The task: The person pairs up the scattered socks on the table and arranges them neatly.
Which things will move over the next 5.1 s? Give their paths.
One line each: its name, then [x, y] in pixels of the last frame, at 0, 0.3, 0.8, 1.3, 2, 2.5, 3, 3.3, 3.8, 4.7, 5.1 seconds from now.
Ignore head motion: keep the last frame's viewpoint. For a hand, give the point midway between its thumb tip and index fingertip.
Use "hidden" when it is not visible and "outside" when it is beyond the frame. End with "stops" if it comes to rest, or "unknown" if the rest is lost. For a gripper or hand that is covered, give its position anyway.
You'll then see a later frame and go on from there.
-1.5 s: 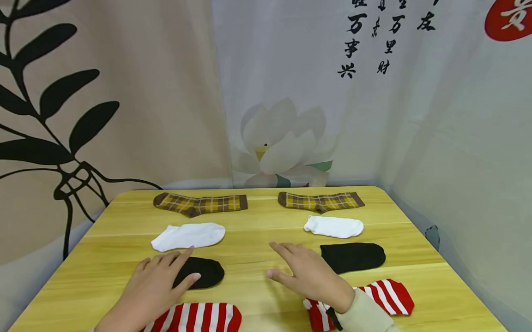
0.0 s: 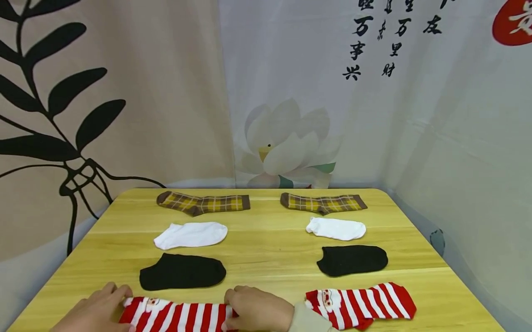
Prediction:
red and white striped Santa sock: [180, 317] [179, 317] [186, 318] [200, 317] [235, 322] [248, 322] [256, 314] [257, 311] stops
left hand: [130, 314] [131, 312] [135, 308] [147, 310] [177, 317] [192, 319] [202, 311] [204, 308] [204, 305] [203, 304] [206, 300]
right hand: [221, 318] [222, 317] [228, 309] [244, 308] [278, 315] [290, 311] [295, 297] stops

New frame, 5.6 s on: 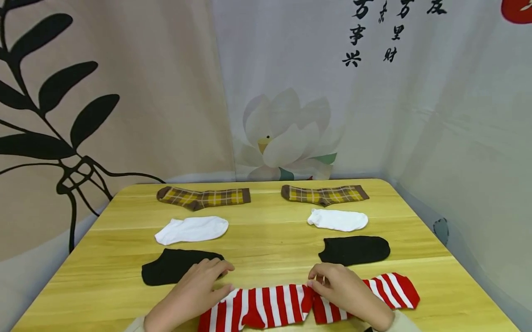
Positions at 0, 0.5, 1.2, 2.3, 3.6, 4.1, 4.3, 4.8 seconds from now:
red and white striped Santa sock: [373, 290] [373, 290] [373, 290] [367, 301] [367, 307] [374, 307] [378, 307] [383, 310]
left hand: [231, 281] [255, 275] [296, 284] [318, 290] [319, 289] [324, 290] [327, 291] [330, 294]
right hand: [303, 283] [336, 277] [390, 278] [401, 290] [402, 296] [407, 291] [411, 292] [412, 287]

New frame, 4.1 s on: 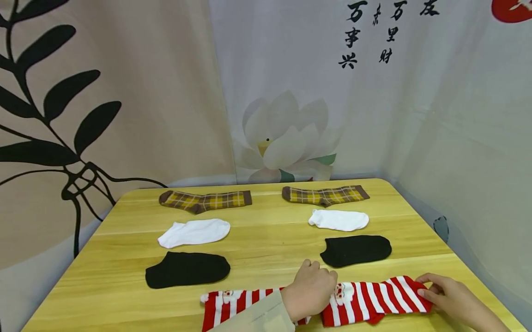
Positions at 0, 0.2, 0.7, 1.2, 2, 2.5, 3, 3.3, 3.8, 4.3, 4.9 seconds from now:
red and white striped Santa sock: [374, 299] [377, 299] [382, 301] [384, 299] [380, 295] [372, 295] [353, 293] [334, 290] [307, 289] [285, 292] [268, 300]
left hand: [326, 289] [329, 290] [332, 292] [332, 294] [327, 292] [319, 292] [301, 288] [283, 285] [256, 282] [234, 284] [218, 291]
right hand: [410, 289] [413, 289] [414, 285] [420, 285] [418, 278] [411, 278] [395, 280] [380, 277] [355, 279] [335, 282] [318, 293]

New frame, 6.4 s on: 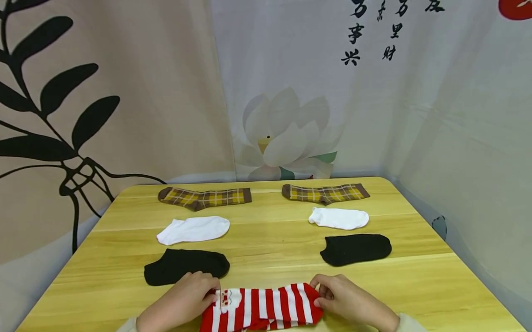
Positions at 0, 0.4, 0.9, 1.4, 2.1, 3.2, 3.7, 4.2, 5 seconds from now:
left hand: [214, 298] [213, 298] [213, 300] [213, 302] [213, 296] [158, 261] [136, 250] [142, 253] [148, 262]
right hand: [307, 298] [303, 293] [304, 302] [305, 302] [300, 283] [253, 244] [234, 239] [223, 246] [215, 260]

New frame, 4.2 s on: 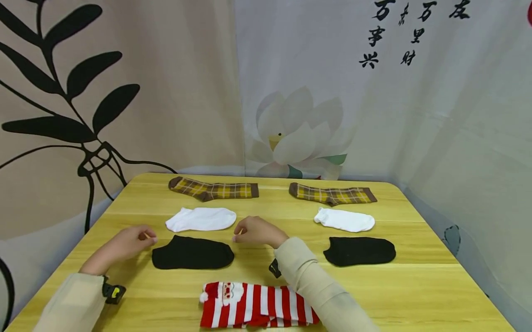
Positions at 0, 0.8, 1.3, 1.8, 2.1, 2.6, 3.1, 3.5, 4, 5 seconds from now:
black ankle sock: [193, 254] [193, 254] [192, 254] [192, 255] [192, 255] [191, 255] [191, 253] [194, 249] [205, 243] [234, 240]
left hand: [152, 238] [157, 247] [156, 249] [156, 249] [156, 249] [153, 250] [152, 248] [155, 246] [165, 241] [192, 236]
right hand: [229, 239] [220, 251] [222, 254] [222, 254] [222, 254] [224, 251] [222, 248] [225, 242] [237, 237] [265, 236]

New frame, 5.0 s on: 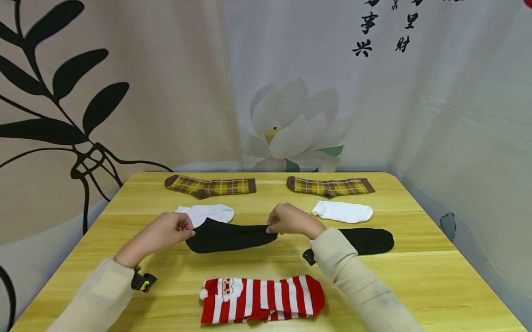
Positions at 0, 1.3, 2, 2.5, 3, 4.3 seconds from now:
black ankle sock: [230, 237] [262, 245] [268, 249] [268, 253] stops
left hand: [189, 234] [223, 237] [229, 242] [230, 245] [230, 246] [230, 250]
right hand: [263, 231] [294, 241] [298, 246] [297, 249] stops

